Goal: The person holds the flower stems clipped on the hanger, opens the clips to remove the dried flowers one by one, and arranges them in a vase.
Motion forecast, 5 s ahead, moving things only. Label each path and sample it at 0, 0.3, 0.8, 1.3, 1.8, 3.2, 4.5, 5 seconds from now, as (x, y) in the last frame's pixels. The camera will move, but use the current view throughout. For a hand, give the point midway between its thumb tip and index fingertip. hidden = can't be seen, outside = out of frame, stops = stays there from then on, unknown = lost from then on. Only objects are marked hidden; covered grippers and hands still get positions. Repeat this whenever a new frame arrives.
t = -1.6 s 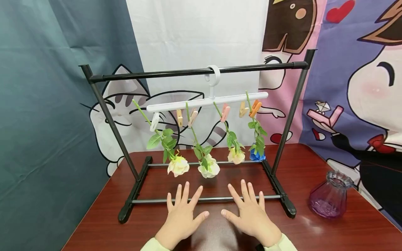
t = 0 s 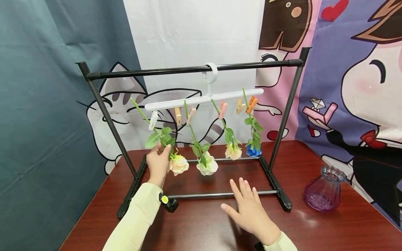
peach artificial rose: (167, 146) (168, 149) (173, 152) (176, 153) (178, 154) (180, 158) (184, 161) (183, 167)
left hand: (166, 143) (167, 147) (174, 153) (178, 157) (181, 162) (185, 166) (188, 168) (185, 176)
right hand: (226, 194) (222, 191) (202, 173) (184, 158) (176, 146) (164, 129) (167, 132) (168, 133)

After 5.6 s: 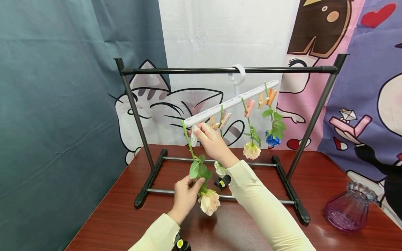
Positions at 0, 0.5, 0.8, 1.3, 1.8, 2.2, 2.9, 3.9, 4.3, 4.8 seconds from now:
peach artificial rose: (201, 172) (200, 176) (200, 176) (201, 178) (204, 183) (204, 189) (204, 189) (203, 198) (204, 198) (209, 198)
left hand: (203, 179) (203, 183) (203, 183) (201, 186) (203, 190) (202, 196) (194, 201) (189, 204) (192, 203) (195, 203)
right hand: (191, 132) (192, 132) (191, 134) (201, 149) (219, 166) (226, 174) (242, 180) (252, 183) (242, 189) (232, 199)

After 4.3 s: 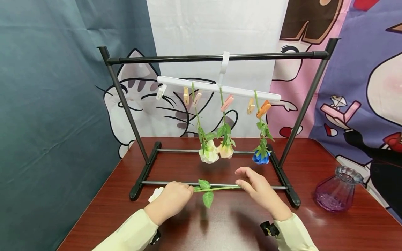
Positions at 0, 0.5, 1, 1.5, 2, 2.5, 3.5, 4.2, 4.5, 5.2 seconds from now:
peach artificial rose: (199, 190) (203, 190) (206, 191) (208, 193) (212, 194) (215, 190) (260, 142) (316, 117) (339, 109) (366, 117)
left hand: (186, 195) (190, 194) (192, 195) (195, 197) (197, 198) (201, 195) (183, 173) (184, 177) (185, 178) (183, 181)
right hand: (236, 179) (226, 189) (228, 194) (230, 197) (234, 197) (244, 193) (299, 162) (337, 148) (348, 144) (357, 148)

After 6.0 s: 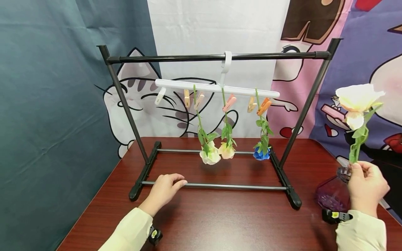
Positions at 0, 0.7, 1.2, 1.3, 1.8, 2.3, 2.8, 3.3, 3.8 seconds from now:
peach artificial rose: (359, 131) (361, 140) (361, 141) (361, 141) (361, 141) (348, 155) (342, 156) stops
white artificial rose: (205, 138) (205, 138) (205, 138) (205, 138) (205, 138) (205, 138) (208, 141) (208, 142) (212, 143)
left hand: (185, 181) (186, 176) (191, 163) (193, 160) (198, 148) (197, 143) (202, 138) (203, 133) (208, 134)
right hand: (360, 164) (360, 172) (359, 174) (359, 174) (359, 176) stops

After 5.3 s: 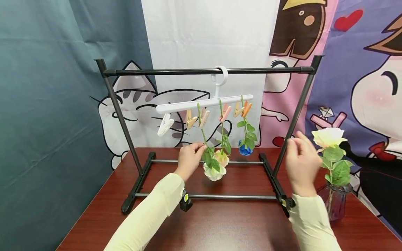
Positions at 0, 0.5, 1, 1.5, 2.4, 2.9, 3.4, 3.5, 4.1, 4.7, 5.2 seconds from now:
white artificial rose: (209, 153) (208, 154) (209, 155) (210, 154) (210, 155) (208, 156) (204, 160) (204, 160) (202, 162) (199, 163) (197, 164)
left hand: (206, 146) (205, 147) (207, 147) (208, 147) (208, 148) (206, 148) (202, 153) (202, 154) (202, 157) (200, 157) (196, 158)
right hand: (292, 139) (219, 118) (205, 116) (205, 114) (204, 115) (205, 115) (206, 116) (206, 116) (206, 117) (211, 121) (218, 142)

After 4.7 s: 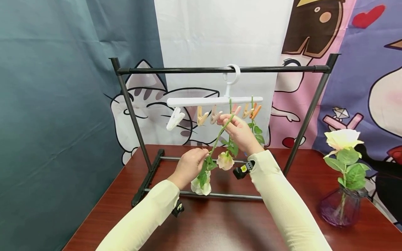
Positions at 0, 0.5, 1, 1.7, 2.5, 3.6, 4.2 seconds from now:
white artificial rose: (208, 162) (206, 162) (209, 166) (219, 175) (222, 179) (218, 183) (220, 184)
left hand: (209, 155) (205, 156) (206, 163) (217, 172) (224, 176) (225, 180) (227, 183)
right hand: (221, 120) (227, 141) (243, 153) (251, 168) (243, 181) (246, 185) (248, 186)

